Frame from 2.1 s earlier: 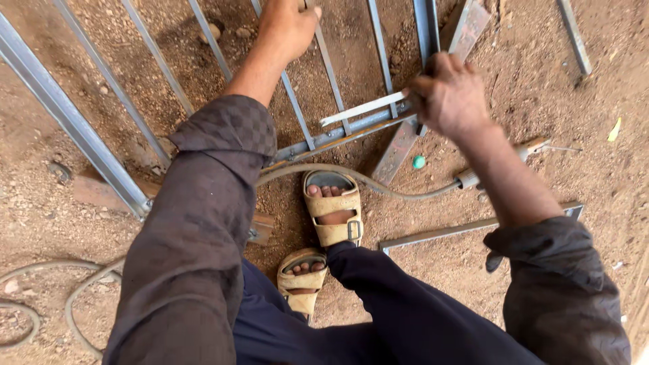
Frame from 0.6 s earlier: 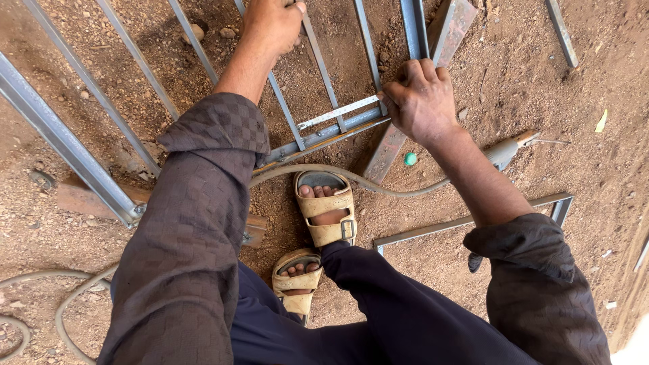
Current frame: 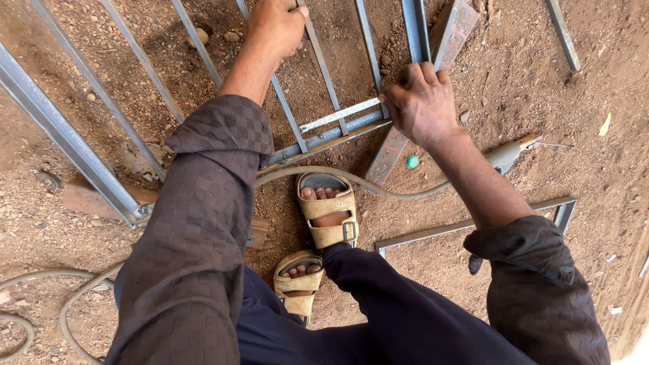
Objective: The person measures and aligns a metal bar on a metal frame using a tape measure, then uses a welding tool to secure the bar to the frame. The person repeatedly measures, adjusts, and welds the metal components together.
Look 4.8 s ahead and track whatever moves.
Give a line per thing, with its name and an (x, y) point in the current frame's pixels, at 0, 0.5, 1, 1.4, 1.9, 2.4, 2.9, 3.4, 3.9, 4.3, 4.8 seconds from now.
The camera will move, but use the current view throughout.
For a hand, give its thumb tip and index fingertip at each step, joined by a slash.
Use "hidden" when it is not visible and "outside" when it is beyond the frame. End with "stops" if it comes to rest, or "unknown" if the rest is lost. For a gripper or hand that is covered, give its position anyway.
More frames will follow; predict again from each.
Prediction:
tape measure with white blade: (367, 103) (368, 104) (371, 101) (437, 85) (409, 99) (408, 97) (449, 79) (447, 77) (459, 99) (417, 161) (391, 110)
right hand: (383, 99)/(397, 98) (385, 99)/(395, 96) (390, 93)/(398, 93) (457, 82)/(467, 89) (430, 94)/(441, 96) (426, 90)/(438, 90) (480, 77)/(483, 80) (475, 74)/(480, 73) (482, 97)/(486, 102) (420, 165)/(423, 170) (400, 110)/(409, 113)

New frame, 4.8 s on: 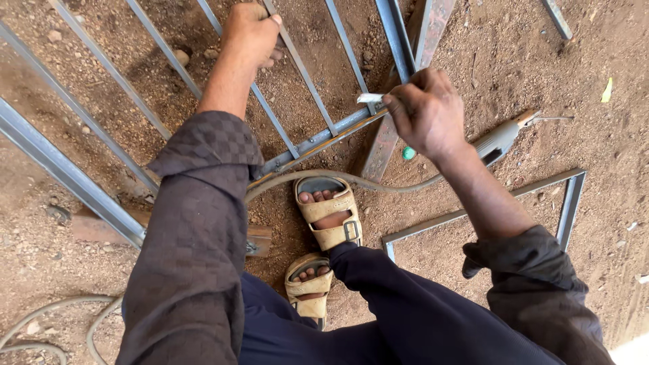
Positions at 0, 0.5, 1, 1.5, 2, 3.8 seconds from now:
tape measure with white blade: (378, 98) (398, 67) (388, 93) (369, 100) (367, 96) (401, 76)
thin gray metal bar: (303, 71) (293, 54) (309, 81) (307, 79) (306, 78) hidden
left hand: (277, 18)/(278, 26) (399, 55)/(383, 64) (304, 28)/(294, 16) (293, 27)/(278, 5) (292, 36)/(284, 17) unknown
right hand: (388, 97)/(397, 98) (409, 69)/(419, 70) (423, 82)/(425, 82) (401, 93)/(397, 83) (404, 94)/(395, 79) (441, 59)/(440, 62)

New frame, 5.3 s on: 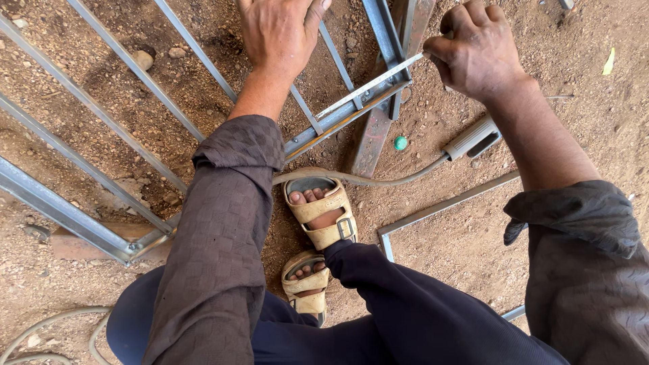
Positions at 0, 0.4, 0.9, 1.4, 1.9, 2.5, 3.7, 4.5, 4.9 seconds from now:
tape measure with white blade: (398, 68) (399, 67) (419, 55) (334, 151) (300, 149) (299, 134) (386, 72) (349, 89) (350, 91)
thin gray metal bar: hidden hidden (274, 105) (274, 105) (274, 105) (274, 105) (274, 105) (261, 101) (263, 102)
right hand: (435, 54)/(434, 50) (435, 53)/(433, 50) (456, 46)/(455, 53) (317, 170)/(310, 174) (290, 156)/(280, 161) (285, 143)/(276, 147) (416, 62)/(420, 61) (381, 83)/(381, 71) (380, 85)/(382, 73)

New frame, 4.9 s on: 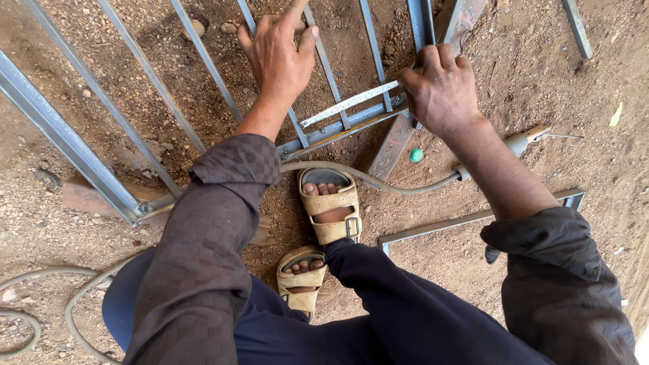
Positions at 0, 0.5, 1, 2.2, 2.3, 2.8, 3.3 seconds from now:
tape measure with white blade: (377, 91) (377, 91) (377, 92) (427, 75) (424, 78) stops
thin gray metal bar: (326, 65) (327, 63) (328, 66) (351, 79) (353, 80) (356, 73) (355, 74)
right hand: (407, 90)/(410, 80) (408, 89)/(409, 79) (407, 93)/(409, 82) (466, 67)/(461, 68) (463, 70)/(457, 69) stops

